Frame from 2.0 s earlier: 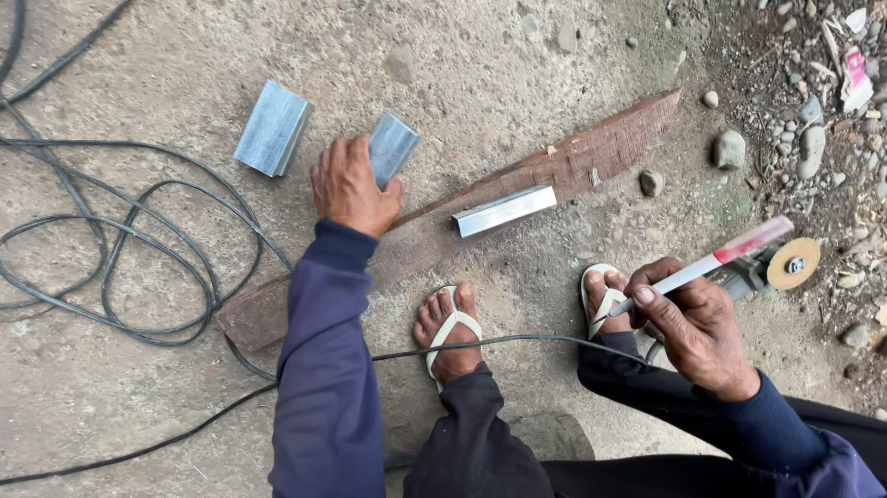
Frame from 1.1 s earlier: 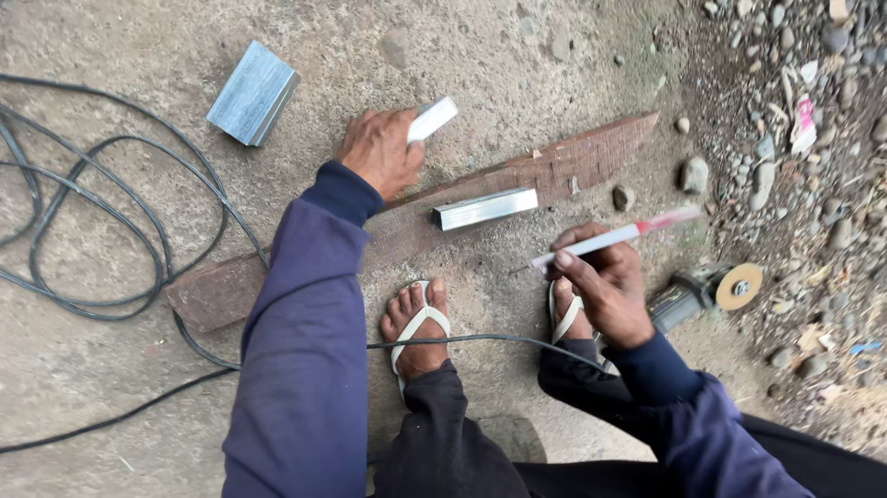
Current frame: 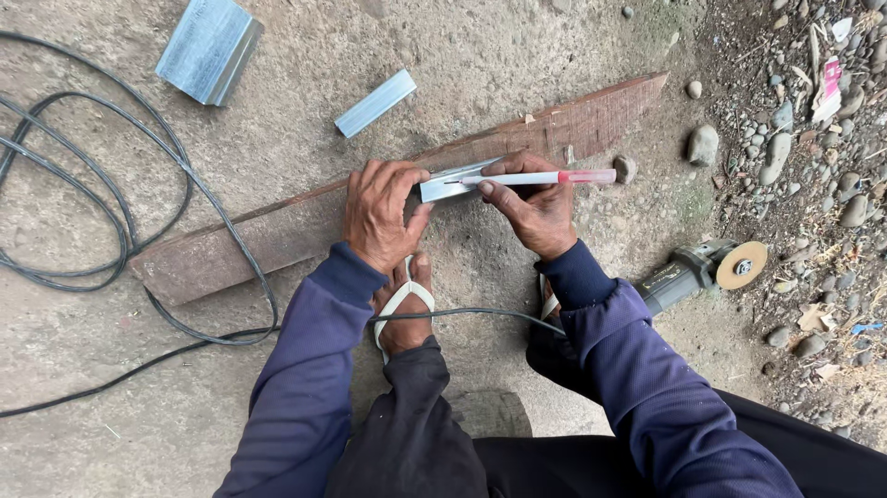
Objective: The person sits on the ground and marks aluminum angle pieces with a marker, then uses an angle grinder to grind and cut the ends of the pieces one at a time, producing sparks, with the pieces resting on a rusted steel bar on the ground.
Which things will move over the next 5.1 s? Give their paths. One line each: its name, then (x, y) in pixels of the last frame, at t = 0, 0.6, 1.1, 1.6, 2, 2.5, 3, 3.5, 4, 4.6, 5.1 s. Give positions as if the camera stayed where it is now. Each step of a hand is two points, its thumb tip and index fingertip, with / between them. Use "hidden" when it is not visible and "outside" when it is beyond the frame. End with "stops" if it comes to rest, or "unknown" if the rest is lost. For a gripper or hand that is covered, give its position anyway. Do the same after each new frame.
short metal tube piece with weld marks: (463, 181) (453, 181) (453, 180) (453, 181) (451, 181) stops

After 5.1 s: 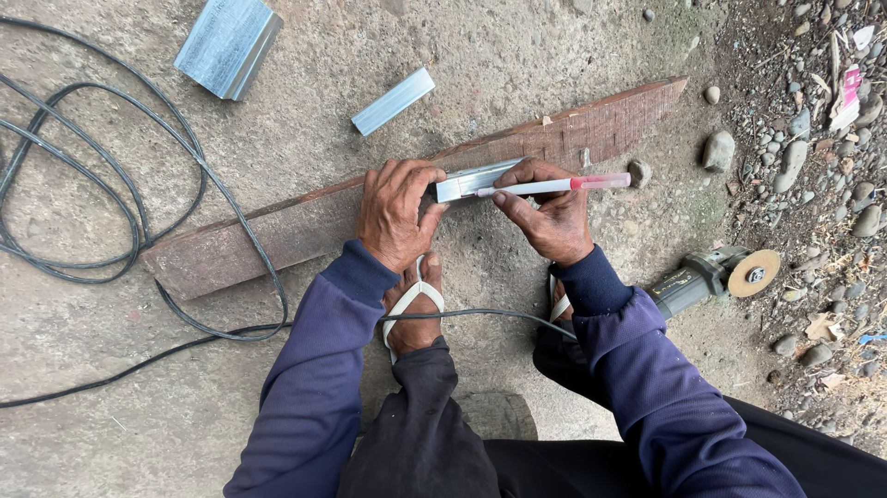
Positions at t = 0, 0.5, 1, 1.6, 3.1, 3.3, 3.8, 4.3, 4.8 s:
white marker with pink cap: (547, 185) (548, 183) (547, 178) (587, 170) (583, 169) (582, 171) (583, 178) (591, 177) (624, 171)
short metal tube piece with weld marks: (477, 181) (476, 183) (475, 184) (479, 181) (482, 169) (482, 170) (485, 195) (492, 180) (514, 165)
short plain metal tube piece: (394, 101) (394, 101) (394, 101) (394, 101) (394, 101) (394, 101) (394, 101) (394, 101) (392, 68)
left hand: (441, 212)/(440, 179) (442, 212)/(441, 179) (442, 213)/(440, 179) (436, 206)/(435, 173) (454, 209)/(420, 154) (456, 211)/(423, 156) (449, 217)/(451, 198) (471, 209)/(453, 169) (387, 79)/(363, 42)
right hand: (498, 198)/(500, 190) (496, 190)/(500, 184) (493, 183)/(499, 177) (536, 161)/(544, 153) (527, 163)/(538, 155) (528, 164)/(537, 156) (530, 172)/(539, 165) (535, 178)/(543, 168) (558, 181)/(562, 171)

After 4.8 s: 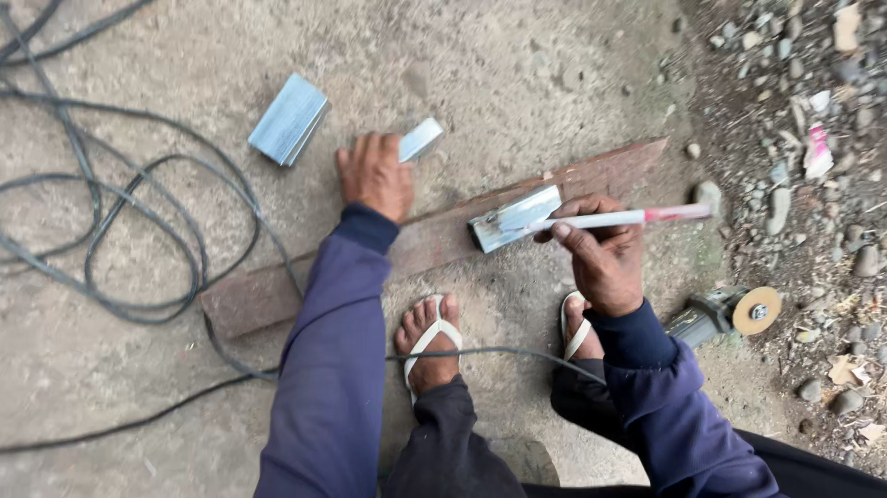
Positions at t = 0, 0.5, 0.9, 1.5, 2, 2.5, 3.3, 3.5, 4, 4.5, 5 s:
white marker with pink cap: (617, 219) (612, 220) (753, 275) (808, 383) (861, 487) outside outside outside outside hidden hidden
short plain metal tube piece: (416, 141) (367, 64) (353, 88) (403, 55) (450, 124) stops
left hand: (412, 150)/(393, 122) (375, 53)/(339, 24) (412, 82)/(399, 53) (424, 82)/(379, 33) (628, 231)/(629, 194) unknown
right hand: (560, 228)/(563, 220) (548, 242)/(548, 233) (655, 330)/(648, 304) (560, 293)/(578, 290) outside/(789, 491) outside outside outside outside outside outside

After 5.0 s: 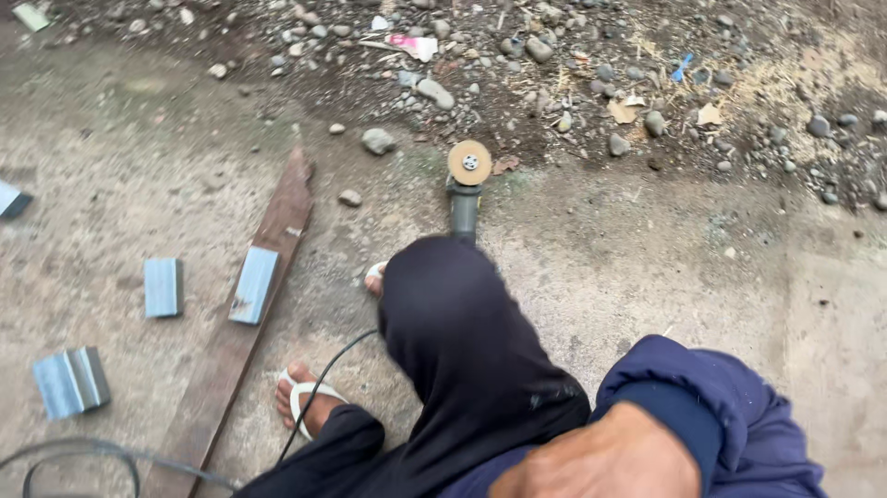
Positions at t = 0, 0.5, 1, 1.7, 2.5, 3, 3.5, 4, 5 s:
short metal tube piece with weld marks: (254, 285) (254, 285) (257, 265) (268, 257) (255, 250) (255, 250) (255, 250) (255, 250) (259, 242)
corded angle grinder: (466, 191) (462, 209) (470, 209) (452, 208) (438, 205) (411, 215) (364, 181) (380, 178) (331, 184)
left hand: (449, 494)/(442, 474) (208, 343)/(184, 327) (290, 278)/(249, 269) (288, 293)/(244, 278) (10, 479)/(2, 457) (251, 493)/(261, 453) (423, 251)/(395, 238) (448, 253)/(411, 240) (276, 253)/(241, 243)
right hand: outside (436, 225)/(465, 222) (461, 227)/(464, 213) (452, 243)/(453, 219) (430, 245)/(447, 214) (398, 253)/(410, 211) (354, 156)/(335, 172) (372, 140)/(343, 174) (351, 202)/(367, 161)

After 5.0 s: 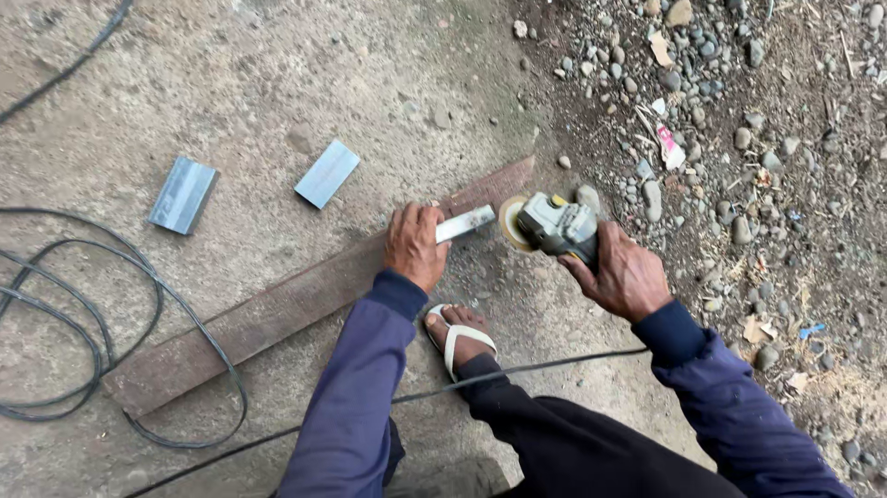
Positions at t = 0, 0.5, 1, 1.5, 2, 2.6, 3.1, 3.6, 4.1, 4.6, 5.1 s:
short metal tube piece with weld marks: (462, 224) (455, 212) (455, 213) (454, 214) (456, 215) (455, 214) (453, 213) (455, 215) (454, 215) (466, 223) (472, 240)
corded angle grinder: (561, 231) (544, 214) (549, 218) (539, 216) (541, 221) (538, 217) (537, 222) (537, 224) (537, 221) (544, 222) (567, 256)
left hand: (453, 237)/(442, 209) (459, 216)/(445, 180) (459, 217)/(441, 190) (463, 221)/(447, 194) (468, 218)/(450, 195) (465, 219)/(448, 194) (463, 216)/(444, 192) (466, 218)/(443, 197) (464, 218)/(443, 195) (476, 228)/(453, 210) (490, 256)/(453, 242)
right hand: (559, 257)/(599, 234) (536, 235)/(582, 192) (541, 240)/(584, 211) (528, 236)/(570, 211) (531, 240)/(570, 218) (530, 239)/(569, 223) (526, 238)/(566, 223) (527, 240)/(564, 231) (527, 236)/(563, 226) (536, 241)/(572, 219) (562, 274)/(592, 260)

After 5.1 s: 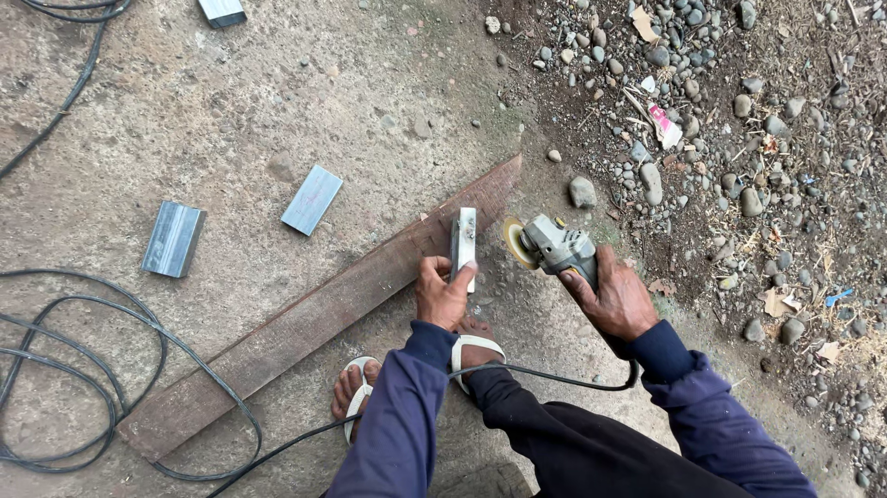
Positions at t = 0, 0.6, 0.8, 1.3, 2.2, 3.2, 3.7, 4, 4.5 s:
short metal tube piece with weld marks: (464, 248) (485, 255) (482, 258) (483, 253) (457, 261) (422, 240) (447, 231) stops
corded angle grinder: (564, 252) (569, 260) (562, 269) (554, 272) (578, 270) (534, 280) stops
left hand: (485, 262)/(447, 250) (488, 259)/(488, 240) (486, 260)/(490, 238) (492, 258)/(497, 237) (452, 249)/(472, 243) (420, 266)/(402, 218) (436, 249)/(427, 205) (425, 240)/(424, 205) (422, 243)/(421, 205)
right hand: (560, 272)/(591, 253) (565, 283)/(596, 258) (559, 292)/(591, 270) (551, 295)/(583, 272) (567, 277)/(594, 262) (529, 255)/(520, 247) (528, 255)/(519, 244) stops

